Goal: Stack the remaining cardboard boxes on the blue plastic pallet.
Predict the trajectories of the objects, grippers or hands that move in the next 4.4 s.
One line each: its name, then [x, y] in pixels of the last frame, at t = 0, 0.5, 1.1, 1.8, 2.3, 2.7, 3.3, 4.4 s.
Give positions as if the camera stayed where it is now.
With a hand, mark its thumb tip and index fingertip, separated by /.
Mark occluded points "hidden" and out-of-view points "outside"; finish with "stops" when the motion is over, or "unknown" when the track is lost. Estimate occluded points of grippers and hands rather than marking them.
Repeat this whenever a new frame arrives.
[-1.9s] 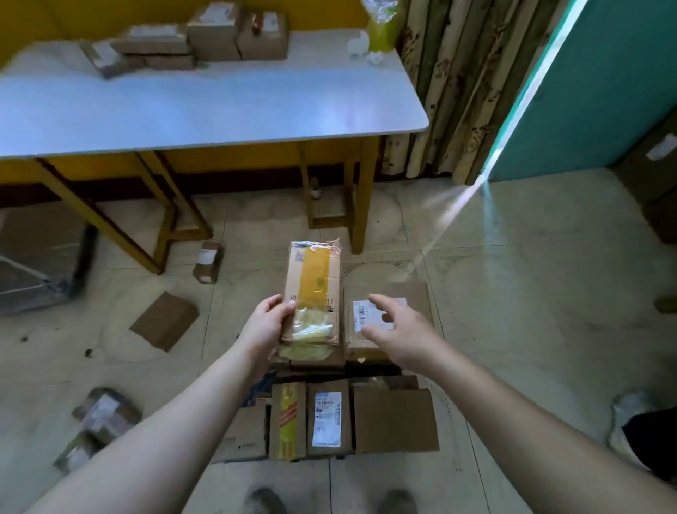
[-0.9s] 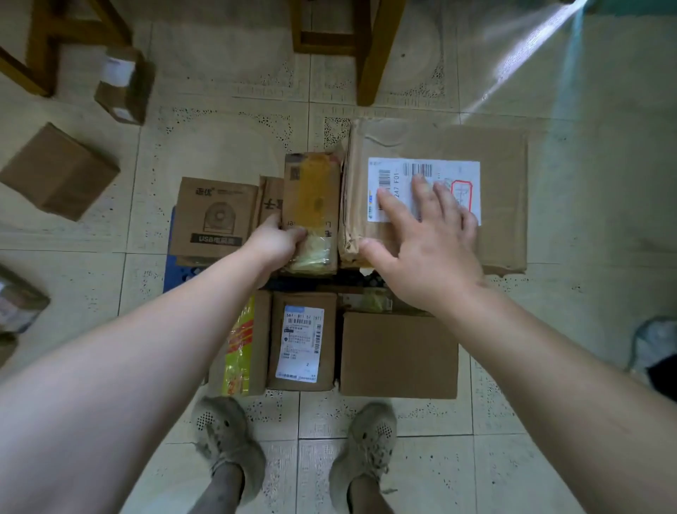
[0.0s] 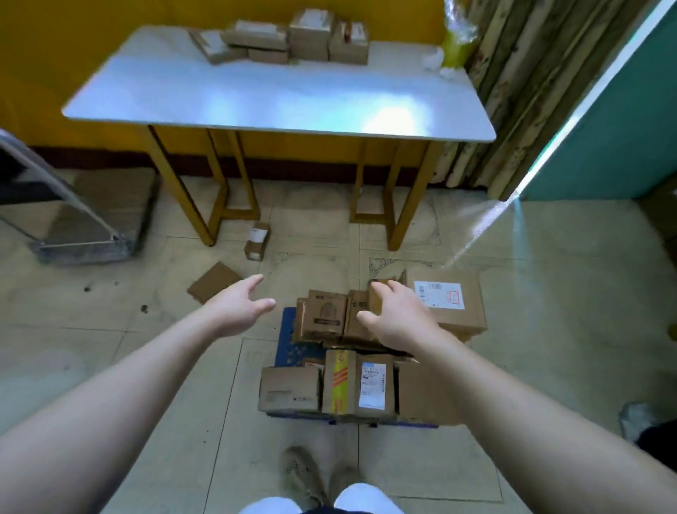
taped box with red-stamped label: [164, 364] [164, 364] [164, 364] [164, 364] [164, 364] [164, 364] [165, 365] [2, 231]
left hand: [277, 299]/[261, 269] [86, 327]/[66, 283] outside outside [6, 273]/[28, 258] [87, 323]/[95, 311] [151, 355]/[151, 350] outside
right hand: [360, 308]/[374, 276] [227, 323]/[247, 274] [19, 353]/[65, 306] [51, 262]/[85, 246] [85, 289]/[118, 285] [132, 344]/[154, 346] [161, 364]/[179, 375] outside

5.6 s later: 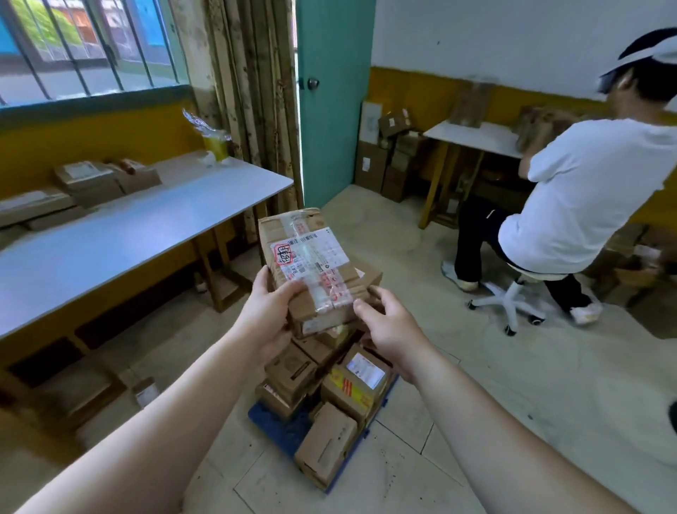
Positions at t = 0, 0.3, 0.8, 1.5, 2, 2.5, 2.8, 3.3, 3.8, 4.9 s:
taped box with red-stamped label: [309, 269] [282, 261] [285, 297] [305, 343] stops
small square box with white label: outside outside outside outside outside outside outside outside outside [274, 401]
left hand: [302, 278]/[287, 264] [277, 265]/[262, 259] [283, 301]/[260, 302] [308, 352]/[306, 355] [292, 360]/[273, 370] outside outside outside outside [269, 405]/[259, 410]
right hand: [352, 294]/[360, 282] [353, 265]/[353, 263] [338, 262]/[336, 262] [350, 305]/[344, 289] [329, 319]/[324, 301] [248, 464]/[237, 441] outside outside outside [294, 394]/[292, 373]

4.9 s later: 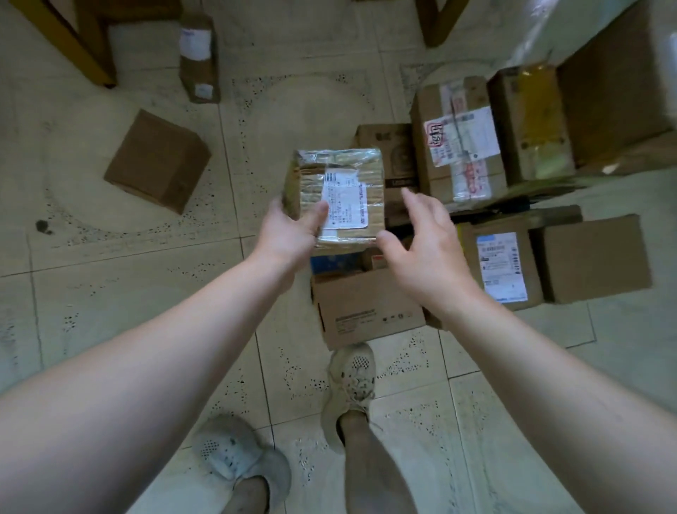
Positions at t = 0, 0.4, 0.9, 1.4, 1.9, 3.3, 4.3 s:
small square box with white label: [336, 198] [383, 154] [385, 152] [384, 154] stops
plain brown cardboard box: [158, 161] [158, 161] [158, 161] [158, 161] [158, 161] [109, 118] hidden
left hand: [322, 201]/[301, 192] [376, 149]/[362, 154] [400, 146]/[357, 147] [391, 151]/[352, 142] [267, 124]/[238, 120] [62, 122]/[51, 125] unknown
right hand: [380, 225]/[404, 181] [433, 194]/[449, 156] [438, 191]/[453, 157] [442, 184]/[458, 151] [337, 136]/[357, 101] [101, 140]/[132, 132] unknown

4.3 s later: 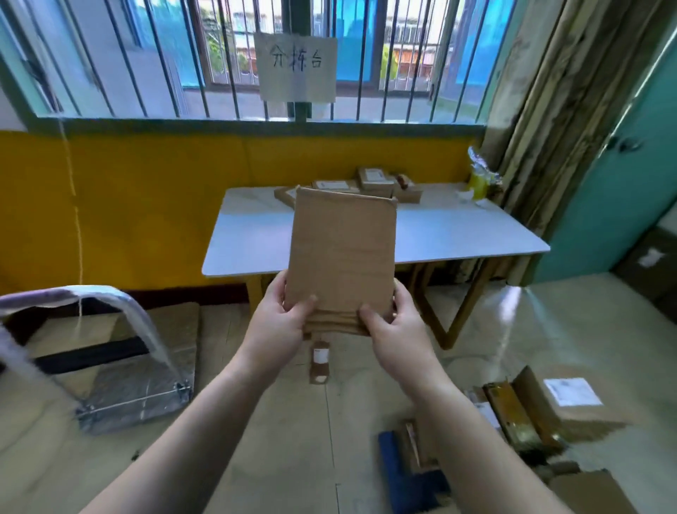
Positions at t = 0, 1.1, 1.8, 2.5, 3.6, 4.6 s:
plain brown cardboard box: [342, 260] [520, 468] outside outside [626, 495] [586, 491]
left hand: [316, 291]/[312, 265] outside outside outside [639, 503]/[604, 485] outside/[592, 499]
right hand: [362, 303]/[374, 272] outside outside outside outside outside/[675, 479]

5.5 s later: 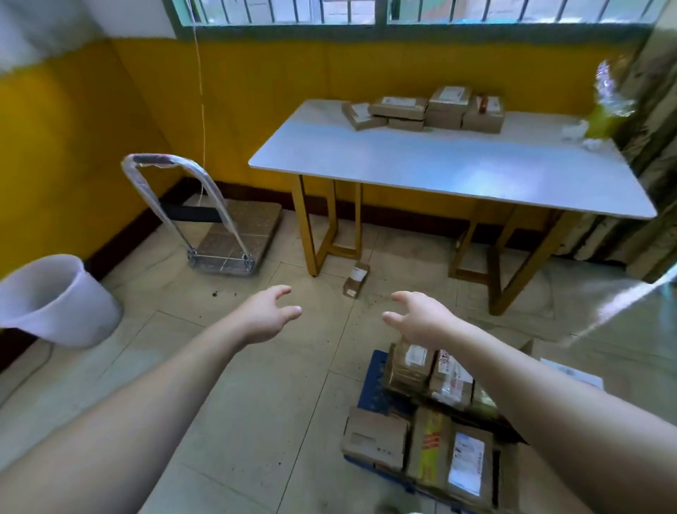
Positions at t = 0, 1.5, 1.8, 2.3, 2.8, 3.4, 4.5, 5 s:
small oblong box with white labels: [357, 280] [357, 280] [357, 280] [357, 280] [356, 278] [341, 273] [297, 250] [344, 367]
left hand: [301, 307]/[291, 284] [300, 194]/[302, 189] [320, 225]/[321, 222] [344, 271]/[344, 269] [350, 282]/[349, 283] [336, 273]/[335, 272] [267, 228]/[282, 230] [308, 368]/[326, 344]
right hand: [382, 312]/[392, 289] [337, 212]/[350, 213] [344, 238]/[356, 243] [352, 274]/[359, 280] [351, 291]/[358, 291] [341, 272]/[340, 276] [273, 254]/[281, 254] [310, 397]/[328, 386]

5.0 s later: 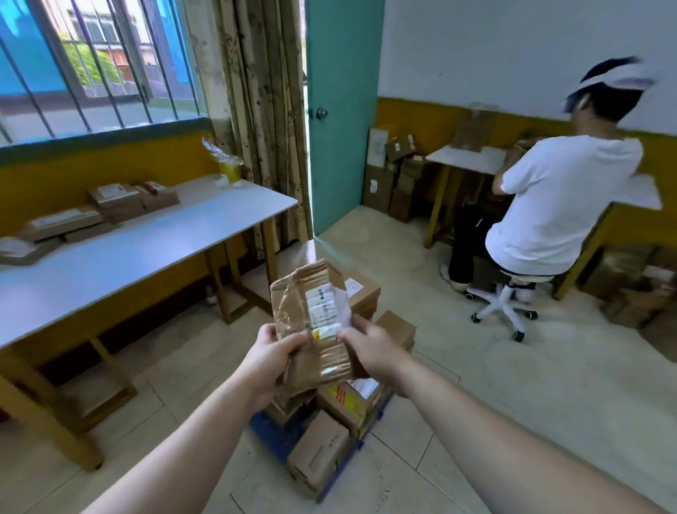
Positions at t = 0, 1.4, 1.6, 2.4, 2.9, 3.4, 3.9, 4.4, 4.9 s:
small oblong box with white labels: [313, 326] [370, 341] [373, 360] [363, 370] stops
left hand: [309, 335]/[295, 326] [373, 348]/[354, 349] [376, 365]/[359, 366] [368, 373]/[355, 375] [371, 365]/[348, 362] [374, 369]/[352, 362] [373, 368]/[352, 362] [375, 367]/[359, 358] [376, 366]/[362, 360]
right hand: [332, 329]/[325, 328] [392, 307]/[384, 303] [393, 324]/[386, 319] [391, 346]/[383, 334] stops

